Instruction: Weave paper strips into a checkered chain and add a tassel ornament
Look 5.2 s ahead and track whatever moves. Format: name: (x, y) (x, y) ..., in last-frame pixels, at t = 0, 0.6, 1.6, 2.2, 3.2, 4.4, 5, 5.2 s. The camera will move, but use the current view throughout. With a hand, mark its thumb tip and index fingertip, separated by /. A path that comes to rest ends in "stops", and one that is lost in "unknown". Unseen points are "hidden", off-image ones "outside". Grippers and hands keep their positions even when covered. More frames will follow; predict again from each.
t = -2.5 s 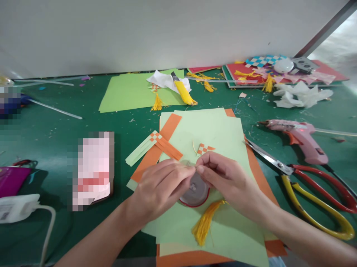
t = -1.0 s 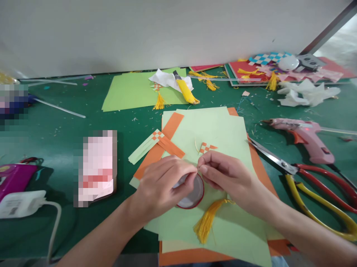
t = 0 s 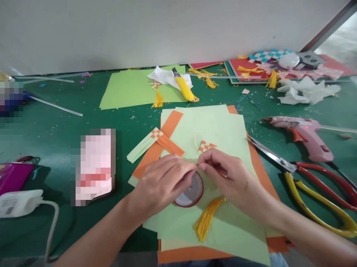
thin pale green strand: (197, 165) (195, 165) (201, 170) (200, 169) (201, 167) (199, 165) (197, 164) (190, 160)
left hand: (191, 173)/(195, 171) (191, 169)/(193, 174) (195, 174)/(198, 175) (194, 172)/(199, 174) (196, 171)/(199, 175) (193, 169)/(201, 168) (191, 167)/(197, 172) (185, 162)/(189, 166)
right hand: (201, 164)/(200, 172) (200, 166)/(200, 173) (199, 169)/(202, 181) (198, 168)/(203, 180) (198, 167)/(205, 179) (200, 160)/(204, 174) stops

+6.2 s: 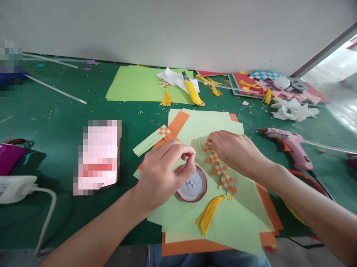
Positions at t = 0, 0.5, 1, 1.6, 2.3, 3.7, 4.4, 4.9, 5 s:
thin pale green strand: hidden hidden hidden hidden hidden (192, 150) (199, 150) stops
round red-rimmed lid with beads: (191, 183) (191, 183) (191, 183) (191, 183) (191, 183) (197, 189) stops
left hand: (189, 154)/(195, 158) (190, 155)/(196, 159) (189, 155)/(196, 159) (191, 156)/(197, 158) (187, 152)/(191, 155) (186, 153)/(191, 151) (189, 156)/(197, 152) stops
right hand: (215, 143)/(214, 146) (217, 145)/(212, 148) (213, 150)/(207, 147) (214, 153)/(207, 150) (215, 150)/(207, 136) (201, 172)/(198, 176) (213, 174)/(210, 180) (209, 177)/(206, 182) (208, 177)/(203, 179)

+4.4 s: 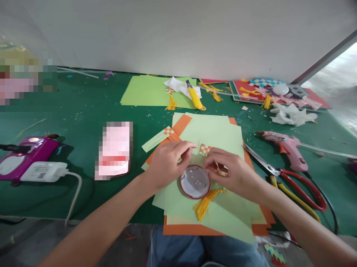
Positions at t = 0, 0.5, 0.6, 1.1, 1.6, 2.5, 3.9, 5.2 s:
thin pale green strand: (197, 147) (196, 148) (196, 148) (195, 148) (195, 149) (196, 149) (204, 157) (201, 158)
left hand: (189, 151)/(196, 148) (189, 151)/(194, 148) (189, 151)/(194, 148) (189, 152)/(194, 149) (189, 152)/(195, 150) (189, 152)/(195, 150) (201, 161)/(207, 159) (200, 161)/(200, 162)
right hand: (209, 168)/(206, 173) (206, 172)/(203, 176) (205, 171)/(201, 173) (205, 169)/(200, 171) (213, 172)/(205, 175) (205, 170)/(206, 170) (204, 156)/(208, 164) (203, 160)/(204, 164)

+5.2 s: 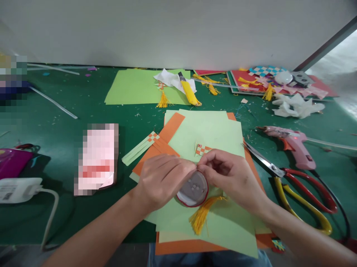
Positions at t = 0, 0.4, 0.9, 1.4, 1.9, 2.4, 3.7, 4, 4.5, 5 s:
thin pale green strand: (197, 165) (197, 166) (198, 162) (200, 163) (200, 164) (200, 164) (200, 163) (199, 163) (193, 156) (186, 151)
left hand: (195, 169)/(196, 172) (195, 169)/(195, 173) (194, 165)/(197, 166) (196, 166)/(199, 170) (197, 166)/(201, 171) (196, 167)/(200, 170) (198, 166)/(200, 170) (196, 167)/(197, 171) (189, 158)/(190, 163) (182, 152)/(183, 158)
right hand: (199, 168)/(200, 171) (200, 170)/(198, 173) (202, 164)/(199, 166) (204, 164)/(201, 167) (204, 165)/(201, 167) (205, 166)/(202, 170) (203, 166)/(201, 169) (202, 165)/(202, 168) (213, 151)/(214, 156) (212, 157)/(209, 158)

